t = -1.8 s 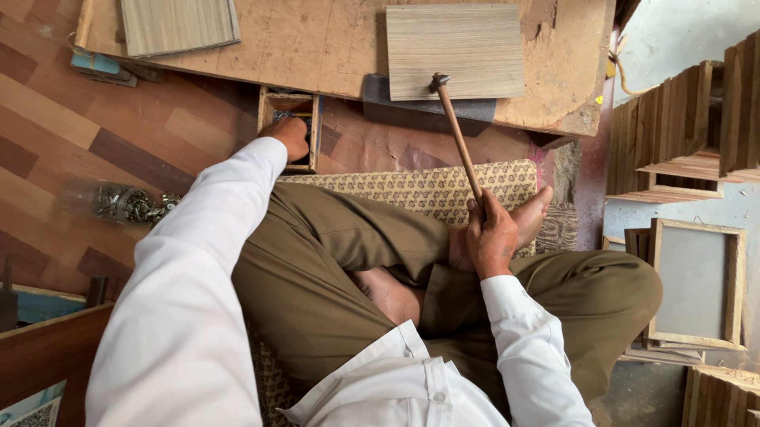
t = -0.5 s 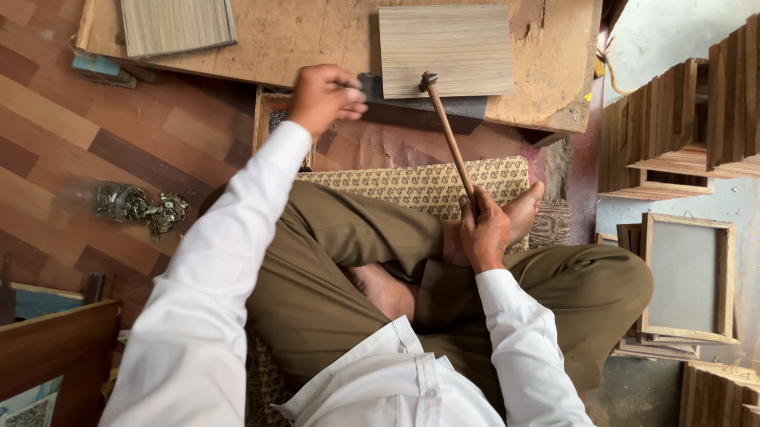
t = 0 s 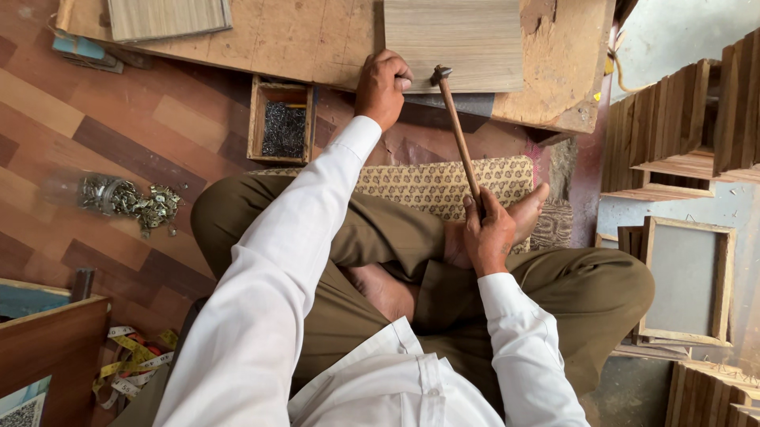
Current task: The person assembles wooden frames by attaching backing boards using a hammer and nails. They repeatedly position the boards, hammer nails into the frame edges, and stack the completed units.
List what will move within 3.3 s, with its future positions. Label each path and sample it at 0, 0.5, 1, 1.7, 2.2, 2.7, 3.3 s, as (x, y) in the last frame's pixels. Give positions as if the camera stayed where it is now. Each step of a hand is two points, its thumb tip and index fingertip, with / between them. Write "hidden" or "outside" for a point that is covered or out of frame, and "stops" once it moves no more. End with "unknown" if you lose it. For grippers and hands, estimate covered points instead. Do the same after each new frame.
wooden-handled hammer: (458, 135) (458, 134) (461, 125) (477, 99) (444, 137) (468, 146) (474, 158)
wooden frame with attached backing board: (452, 45) (452, 45) (452, 45) (452, 45) (452, 45) (454, 40) (434, 29)
left hand: (402, 83)/(406, 80) (408, 87)/(408, 86) (412, 86)/(409, 86) (412, 90)/(408, 50) (413, 93)/(410, 57) (408, 78)/(410, 49) (376, 65)/(369, 42)
right hand: (469, 197)/(481, 187) (466, 200)/(473, 191) (474, 207)/(484, 192) (490, 191)/(498, 173) (480, 189)/(486, 184) (485, 211)/(494, 201) (473, 214)/(464, 214)

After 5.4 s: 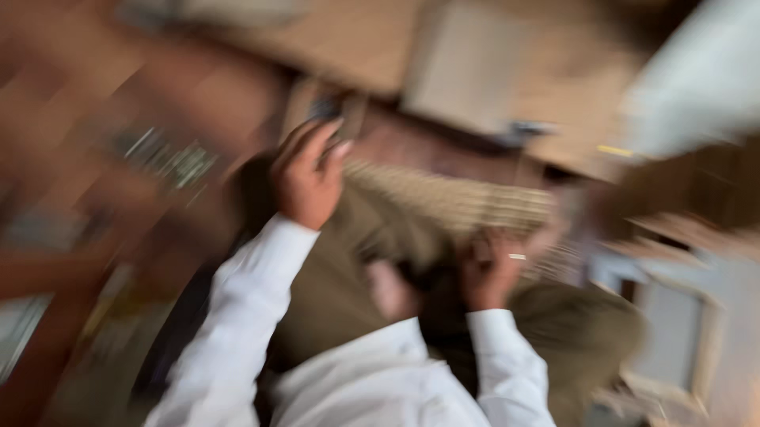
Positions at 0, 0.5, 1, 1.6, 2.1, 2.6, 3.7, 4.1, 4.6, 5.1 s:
wooden frame with attached backing board: (465, 65) (465, 65) (465, 65) (465, 65) (469, 74) (464, 87) stops
small metal hanger hook: hidden hidden (167, 196) (446, 169) (501, 138) (464, 141) stops
left hand: (333, 152)/(327, 133) (179, 219)/(170, 211) (185, 191)/(181, 188) (440, 171)/(443, 163) (423, 134)/(409, 114) (445, 146)/(448, 141) (449, 152)/(450, 149) stops
right hand: (479, 248)/(486, 231) (456, 237)/(465, 232) (455, 238)/(460, 229) (447, 183)/(448, 173) (500, 148)/(499, 146) (467, 155)/(461, 154) (473, 154)/(464, 158) (466, 156)/(459, 157) stops

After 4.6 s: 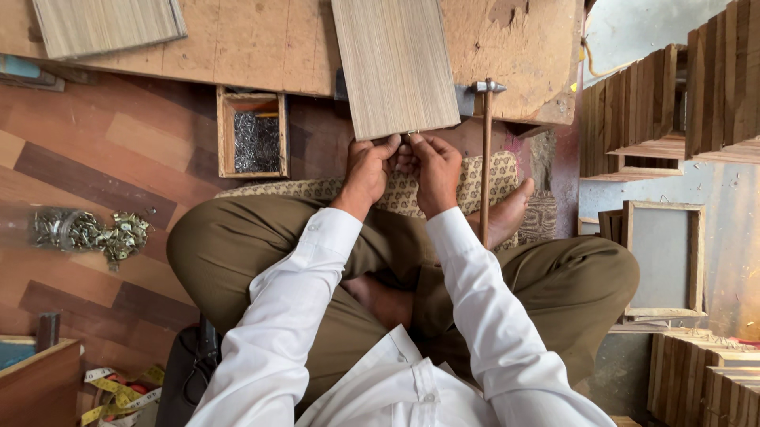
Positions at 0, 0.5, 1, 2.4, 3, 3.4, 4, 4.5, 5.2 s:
wooden-handled hammer: (486, 159) (486, 159) (486, 159) (471, 158) (473, 153) (472, 155) (474, 155) (476, 155) (450, 148)
wooden frame with attached backing board: (395, 64) (396, 63) (397, 54) (401, 34) stops
small metal hanger hook: (411, 134) (409, 134) (410, 108) stops
left hand: (396, 136)/(397, 128) (397, 136)/(396, 128) (396, 125)/(399, 122) (255, 149)/(259, 143) (256, 137)/(265, 134) (253, 118)/(262, 116) (310, 90)/(313, 84) (398, 84)/(400, 84) (401, 91)/(401, 88)
right hand: (416, 136)/(408, 137) (416, 134)/(409, 134) (439, 164)/(443, 156) (458, 208)/(469, 195) (459, 206)/(470, 195) (459, 205)/(471, 193) (459, 206)/(468, 195) (461, 207)/(468, 199) (458, 212)/(461, 204)

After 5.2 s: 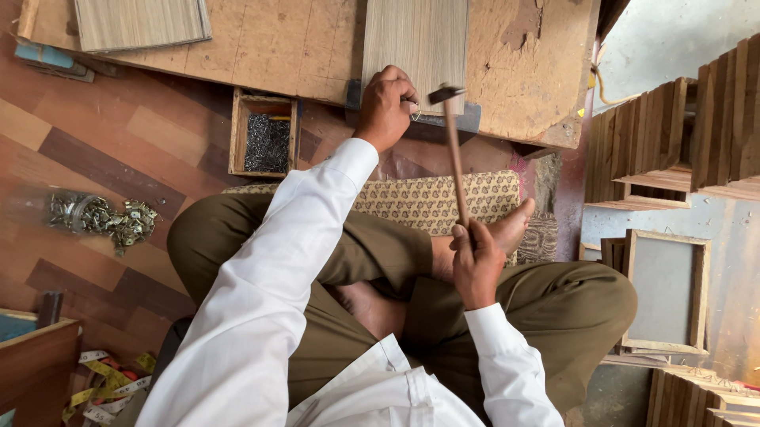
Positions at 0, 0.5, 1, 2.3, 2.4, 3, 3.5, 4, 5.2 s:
wooden-handled hammer: (456, 164) (469, 150) (512, 144) (491, 175) (491, 172) (493, 171) (494, 170) (494, 177) (481, 200)
wooden frame with attached backing board: (416, 52) (416, 52) (416, 52) (418, 39) (440, 41) (458, 124) (414, 48) (419, 57) (419, 57)
left hand: (412, 105)/(412, 103) (410, 103)/(411, 99) (398, 97)/(406, 86) (421, 83)/(421, 87) (422, 42)/(422, 47) (364, 73)/(367, 73) (275, 154)/(284, 151) (273, 147)/(280, 147) (415, 100)/(416, 101)
right hand: (459, 227)/(463, 220) (474, 226)/(487, 211) (481, 217)/(489, 202) (484, 224)/(500, 214) (488, 220)/(509, 206) (516, 200)/(498, 191) (453, 110)/(446, 90) (479, 201)/(502, 187) (469, 232)/(482, 211)

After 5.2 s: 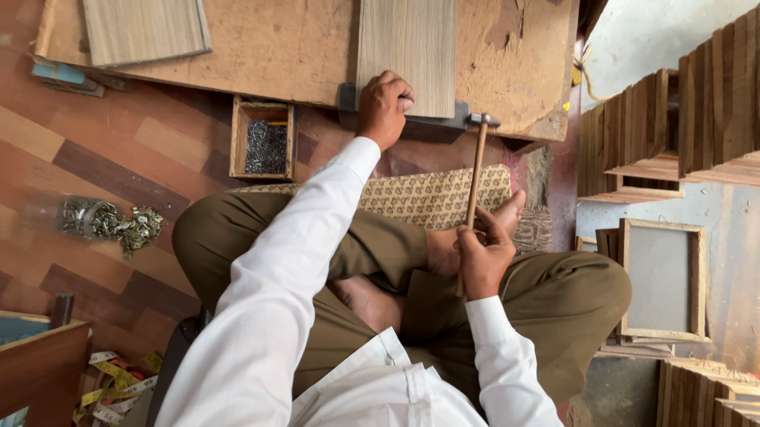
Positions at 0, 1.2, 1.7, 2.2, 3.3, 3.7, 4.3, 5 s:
wooden-handled hammer: (473, 193) (452, 159) (494, 153) (440, 158) (491, 170) (487, 181) stops
wooden frame with attached backing board: (406, 55) (406, 55) (406, 55) (406, 55) (410, 46) (608, 191) (653, 273) hidden
left hand: (406, 101)/(407, 101) (405, 107)/(409, 108) (392, 104)/(407, 86) (395, 108)/(407, 87) (374, 92)/(363, 79) (462, 185)/(470, 169) (395, 174)/(400, 162) (350, 158)/(353, 151)
right hand: (463, 226)/(475, 206) (460, 220)/(468, 207) (469, 219)/(479, 204) (459, 217)/(467, 205) (487, 209)/(499, 202) (616, 247)/(597, 229) (636, 288)/(654, 287) outside

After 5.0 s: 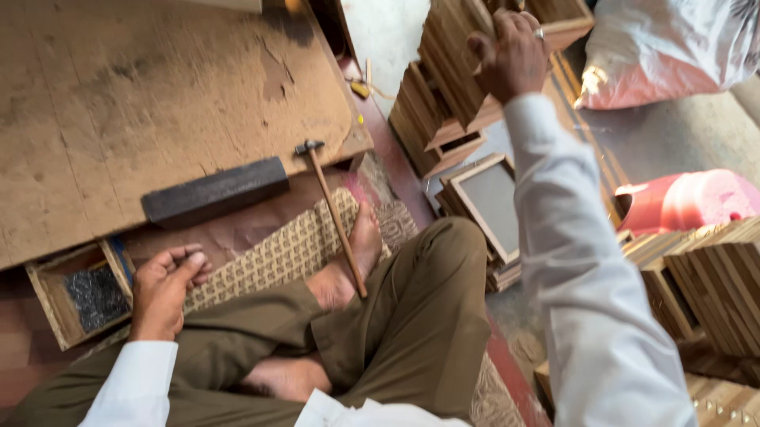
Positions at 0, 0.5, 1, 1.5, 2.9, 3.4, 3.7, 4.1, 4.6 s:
open wooden frame: hidden hidden (258, 97) (189, 137) (191, 151) stops
loose wood-grain backing board: outside outside outside outside outside outside outside (34, 176) (25, 178)
left hand: (198, 256)/(198, 247) (207, 254)/(208, 246) (167, 226)/(173, 222) (140, 212)/(136, 207) outside outside (84, 210)/(71, 195) (147, 204)/(130, 187) (154, 210)/(145, 201)

